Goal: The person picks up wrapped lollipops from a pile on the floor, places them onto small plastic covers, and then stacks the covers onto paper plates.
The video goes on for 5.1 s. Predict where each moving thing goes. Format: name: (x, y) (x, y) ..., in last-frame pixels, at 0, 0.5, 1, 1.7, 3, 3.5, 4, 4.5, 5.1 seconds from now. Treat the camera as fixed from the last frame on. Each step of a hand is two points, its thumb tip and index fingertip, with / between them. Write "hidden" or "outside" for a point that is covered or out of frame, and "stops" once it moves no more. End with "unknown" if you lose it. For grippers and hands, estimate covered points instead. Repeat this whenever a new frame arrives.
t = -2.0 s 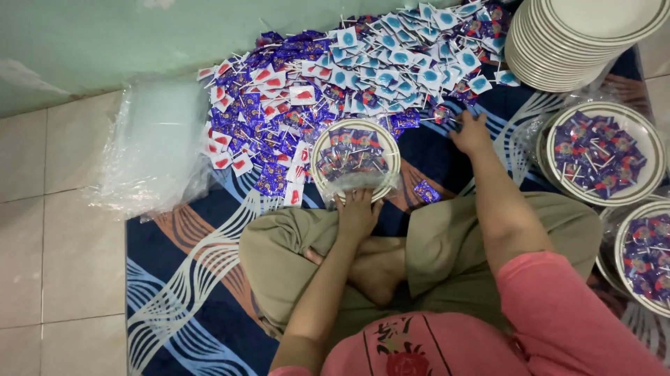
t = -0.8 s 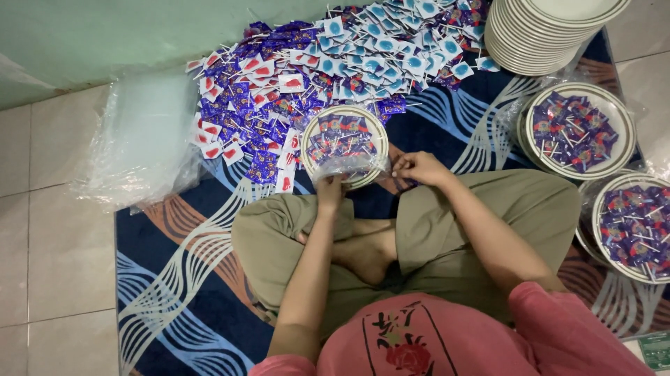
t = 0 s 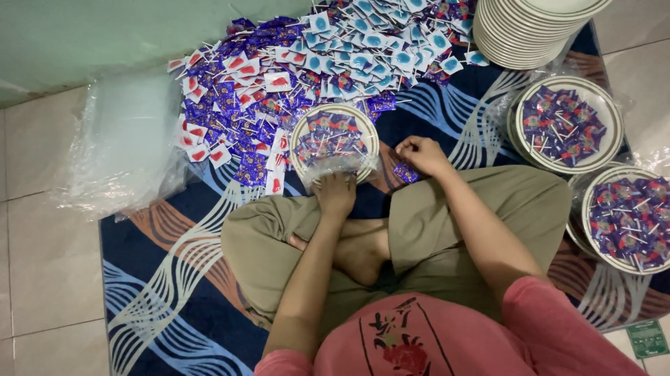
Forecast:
blue, white and purple wrapped lollipop: (451, 65) (451, 65) (449, 56) (443, 85) (367, 180) hidden hidden hidden hidden
left hand: (354, 179)/(341, 177) (353, 173)/(346, 182) (353, 172)/(345, 182) (354, 170)/(347, 180) (361, 187)/(361, 178) (340, 176)/(336, 179) (343, 196)/(343, 179) (341, 184)/(333, 175) (346, 198)/(343, 173)
right hand: (398, 152)/(397, 149) (418, 126)/(423, 117) (422, 105)/(435, 63) (430, 118)/(433, 97) (374, 180)/(375, 166) (381, 164)/(380, 159) (385, 156)/(384, 154) (385, 159)/(385, 155) (397, 148)/(396, 146)

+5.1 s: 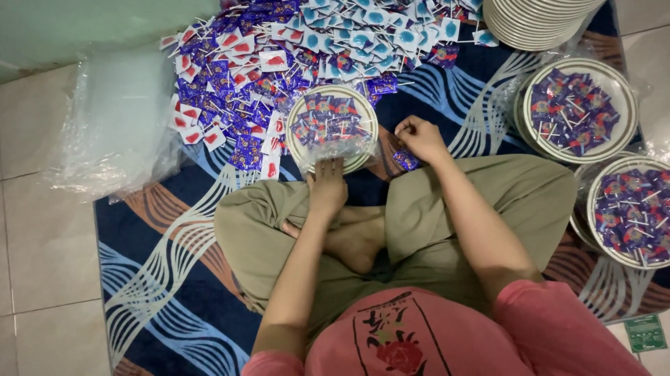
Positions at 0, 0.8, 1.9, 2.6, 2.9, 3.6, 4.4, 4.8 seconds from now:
blue, white and purple wrapped lollipop: hidden hidden (414, 56) (366, 164) (345, 153) (350, 156) stops
left hand: (342, 185)/(339, 159) (352, 179)/(340, 159) (350, 173)/(338, 161) (345, 173)/(351, 176) (324, 167)/(331, 169) (329, 163)/(332, 168) (329, 164)/(333, 166) (326, 164)/(333, 162)
right hand: (396, 134)/(395, 131) (404, 125)/(404, 123) (414, 74)/(414, 59) (380, 171)/(376, 158) (386, 158)/(386, 146) (387, 156)/(386, 147) (371, 180)/(362, 164) (375, 177)/(360, 163)

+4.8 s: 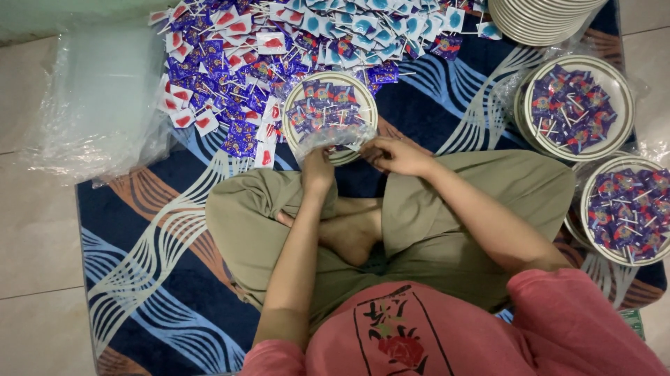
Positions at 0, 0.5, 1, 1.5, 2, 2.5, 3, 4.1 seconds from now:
blue, white and purple wrapped lollipop: (352, 144) (345, 157) (345, 151) (345, 151) (337, 142) hidden hidden hidden
purple wrapped lollipop: hidden hidden hidden hidden hidden hidden (421, 46) (325, 150)
left hand: (323, 153)/(330, 150) (321, 154)/(329, 157) (327, 154)/(333, 152) (322, 151)/(328, 152) (336, 155)/(331, 151) (350, 160)/(341, 142) (351, 161)/(343, 140) (323, 145)/(320, 145)
right hand: (373, 168)/(359, 152) (369, 178)/(356, 174) (363, 167)/(352, 154) (360, 160)/(352, 145) (379, 138)/(374, 137) (410, 70)/(411, 51) (425, 49)/(412, 43) (377, 159)/(371, 152)

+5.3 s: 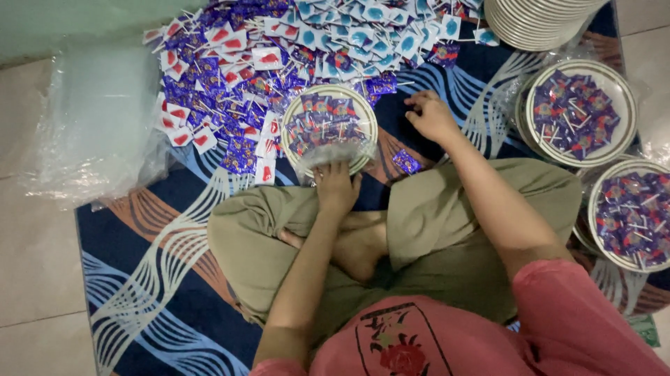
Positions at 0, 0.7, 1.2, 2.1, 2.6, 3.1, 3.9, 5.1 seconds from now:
purple wrapped lollipop: hidden (415, 67) (376, 163) (336, 161) hidden hidden hidden hidden
purple wrapped lollipop: hidden hidden hidden hidden hidden hidden (408, 94) (334, 160)
left hand: (361, 176)/(347, 163) (364, 172)/(348, 164) (362, 175)/(364, 170) (339, 168)/(334, 163) (354, 174)/(346, 162) (353, 178)/(337, 167) (349, 173)/(338, 165) (329, 168)/(333, 168)
right hand: (406, 115)/(406, 104) (414, 99)/(409, 69) (398, 161)/(383, 152) (385, 161)/(383, 158) (385, 161)/(382, 158) (405, 106)/(403, 97) (413, 100)/(410, 86) (386, 159)/(386, 150)

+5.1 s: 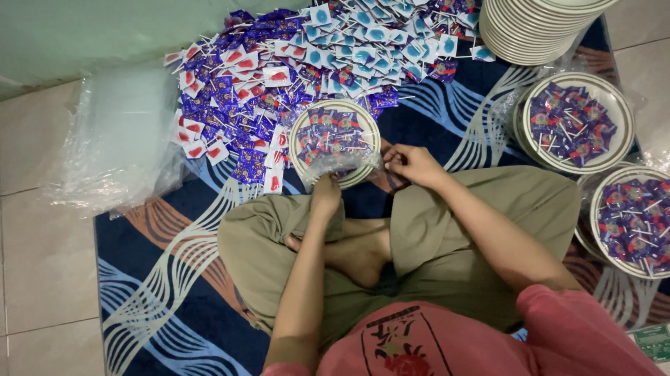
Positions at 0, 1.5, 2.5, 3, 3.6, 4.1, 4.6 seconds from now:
purple wrapped lollipop: hidden hidden (405, 98) (378, 180) (341, 172) hidden hidden
left hand: (332, 178)/(336, 178) (348, 178)/(344, 182) (349, 173)/(349, 176) (359, 192)/(367, 193) (342, 185)/(347, 183) (327, 173)/(330, 178) (328, 169)/(332, 169)
right hand: (386, 167)/(386, 159) (408, 122)/(406, 108) (413, 102)/(412, 94) (383, 178)/(379, 165) (383, 174)/(383, 165) (383, 166)/(381, 158) (380, 106)/(380, 87)

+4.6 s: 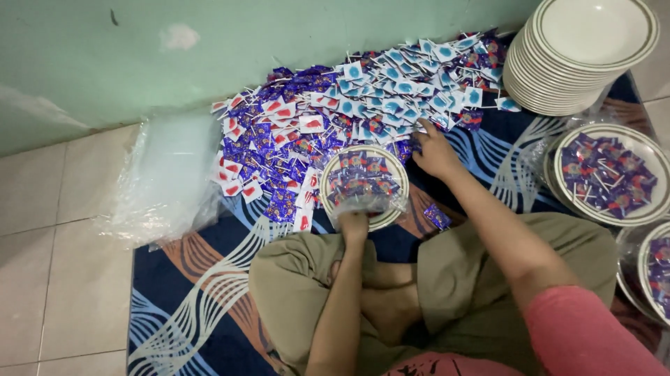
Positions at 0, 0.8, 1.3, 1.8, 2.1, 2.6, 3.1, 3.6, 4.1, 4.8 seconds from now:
purple wrapped lollipop: hidden (427, 139) (415, 226) (373, 217) (367, 212) hidden hidden hidden hidden hidden
purple wrapped lollipop: hidden hidden hidden hidden hidden hidden hidden hidden (436, 174) (403, 227)
left hand: (359, 210)/(362, 210) (376, 217)/(374, 219) (391, 233)/(397, 233) (366, 228)/(371, 228) (360, 223)/(364, 217) (365, 211)/(372, 222) (367, 215)/(371, 223) (369, 212)/(370, 222) (383, 227)/(384, 234) (381, 234)/(382, 243)
right hand: (413, 154)/(413, 137) (436, 143)/(433, 138) (422, 227)/(415, 215) (417, 219)/(417, 209) (418, 218)/(417, 210) (418, 215)/(415, 208) (418, 173)/(416, 162) (411, 136)/(408, 120) (451, 172)/(448, 168) (420, 220)/(419, 210)

